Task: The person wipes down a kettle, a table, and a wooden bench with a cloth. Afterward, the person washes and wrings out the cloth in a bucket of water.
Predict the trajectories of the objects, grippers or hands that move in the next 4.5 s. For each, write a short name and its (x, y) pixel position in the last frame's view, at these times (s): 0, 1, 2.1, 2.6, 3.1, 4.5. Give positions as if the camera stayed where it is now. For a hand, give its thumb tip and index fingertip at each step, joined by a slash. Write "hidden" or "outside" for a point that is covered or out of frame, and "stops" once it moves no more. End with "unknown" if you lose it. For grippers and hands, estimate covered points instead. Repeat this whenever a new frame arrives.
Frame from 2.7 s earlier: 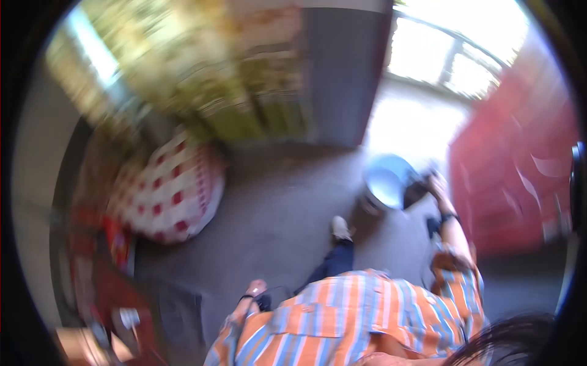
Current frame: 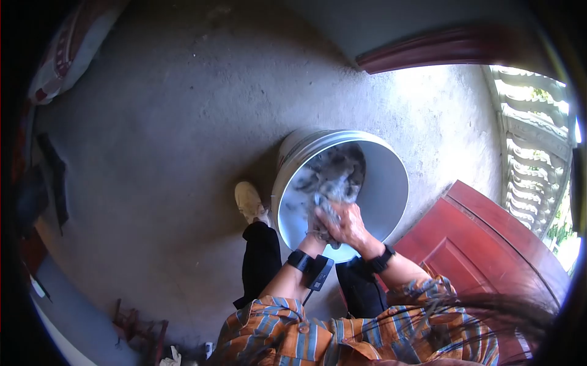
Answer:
gray cloth: (330, 212) (335, 221) (327, 192) (332, 202) (324, 192) (323, 181)
left hand: (335, 206)/(336, 196) (319, 189)/(311, 189) (319, 188)/(294, 186) (324, 199)/(327, 192) (321, 196)/(299, 184) (325, 207)/(324, 196)
right hand: (319, 213)/(324, 208) (333, 236)/(327, 228) (345, 213)/(336, 191) (327, 192)/(334, 185) (324, 177)/(333, 166) (338, 209)/(337, 196)

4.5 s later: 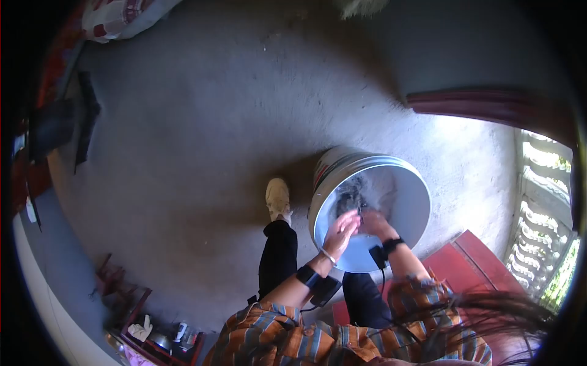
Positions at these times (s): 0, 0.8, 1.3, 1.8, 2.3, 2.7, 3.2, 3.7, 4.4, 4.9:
gray cloth: (353, 198) (483, 171) (368, 50) hidden hidden hidden (120, 83) (68, 123) (68, 160) (79, 197)
left hand: (355, 220)/(355, 210) (167, 246)/(173, 239) (147, 254)/(148, 251) (144, 215)/(146, 211) (129, 190)/(133, 188) (132, 214)/(135, 211) (134, 266)/(136, 262) (167, 283)/(169, 280) (144, 263)/(148, 261) (137, 280)/(142, 280)
right hand: (360, 226)/(362, 214) (496, 201)/(512, 183) (375, 40)/(388, 43) outside outside outside (119, 73)/(122, 65) (69, 126)/(68, 120) (67, 159)/(66, 153) (75, 195)/(75, 193)

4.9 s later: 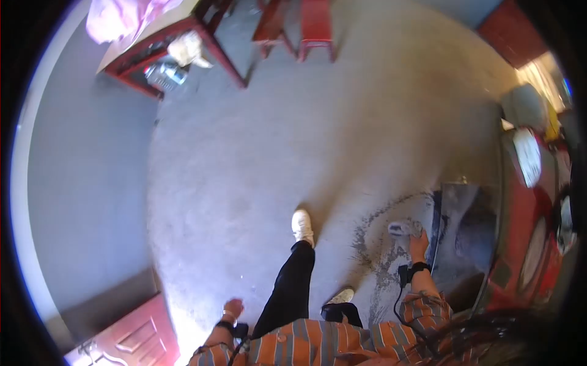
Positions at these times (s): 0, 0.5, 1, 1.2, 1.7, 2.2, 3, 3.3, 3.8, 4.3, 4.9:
gray cloth: (405, 231) (281, 147) (353, 79) (435, 77) (482, 162) (504, 185) (508, 184) (521, 169) (527, 180) (537, 169) (522, 168)
left hand: (244, 304)/(243, 302) (235, 313)/(238, 312) (247, 294)/(249, 293) (252, 251)/(254, 251) (242, 125)/(244, 125) (299, 32)/(298, 35) (511, 110)/(498, 111) (524, 168)/(513, 172) (525, 174)/(523, 178) (535, 161)/(533, 162) (529, 168)/(529, 176)
right hand: (412, 231)/(418, 226) (297, 148)/(301, 141) (365, 82)/(371, 80) (432, 82)/(437, 82) (491, 164)/(496, 170) (508, 191)/(512, 202) (511, 186)/(510, 201) (527, 166)/(526, 180) (534, 192)/(530, 199) (542, 178)/(539, 184) (517, 178)/(513, 179)

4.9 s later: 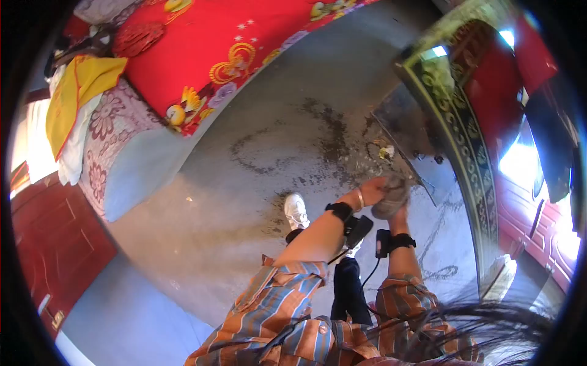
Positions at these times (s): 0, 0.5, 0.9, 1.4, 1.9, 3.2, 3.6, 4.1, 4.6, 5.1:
gray cloth: (392, 197) (429, 228) (430, 223) (410, 109) (362, 108) outside outside outside outside outside
left hand: (387, 191)/(397, 183) (429, 209)/(421, 208) (428, 206)/(432, 212) (396, 109)/(390, 93) (311, 171)/(322, 170) outside outside outside outside outside
right hand: (400, 186)/(393, 177) (443, 223)/(445, 214) (437, 224)/(445, 217) (411, 109)/(422, 102) (371, 109)/(382, 99) outside outside outside outside outside

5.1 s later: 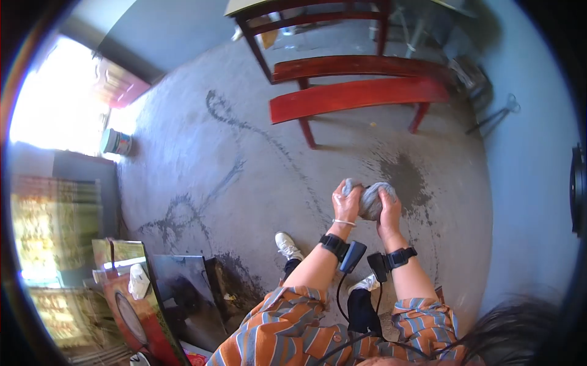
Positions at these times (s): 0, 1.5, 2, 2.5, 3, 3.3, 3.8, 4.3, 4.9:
gray cloth: (371, 199) (237, 53) (203, 10) (198, 19) outside outside outside (198, 28) (133, 53)
left hand: (356, 183)/(358, 182) (178, 216)/(181, 218) (130, 118)/(135, 123) (154, 5)/(160, 6) outside outside outside (155, 33)/(157, 34) (94, 70)/(97, 70)
right hand: (377, 188)/(374, 186) (187, 39)/(194, 42) (160, 11)/(167, 8) (155, 6)/(153, 2) outside outside outside (170, 1)/(174, 2) (96, 24)/(99, 24)

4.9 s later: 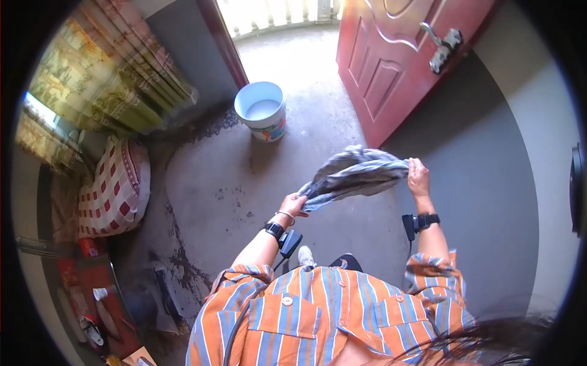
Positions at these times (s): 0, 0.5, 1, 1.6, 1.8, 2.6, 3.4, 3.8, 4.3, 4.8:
gray cloth: (356, 176) (353, 151) (295, 142) (295, 142) (287, 149) (291, 156) (289, 172) (283, 145) (281, 146) (295, 159)
left hand: (310, 194)/(312, 195) (307, 176)/(309, 173) (257, 170)/(261, 171) (265, 156)/(268, 156) (271, 153)/(274, 154) (297, 162)/(296, 161) (277, 149)/(268, 155) (273, 139)/(271, 156) (278, 149)/(279, 149) (282, 153)/(270, 149)
right hand: (420, 158)/(418, 160) (416, 118)/(408, 119) (330, 125)/(330, 123) (292, 142)/(285, 142) (294, 147)/(286, 145) (283, 138)/(285, 143) (296, 165)/(298, 164) (280, 135)/(281, 140) (276, 135)/(280, 135) (290, 161)/(291, 157)

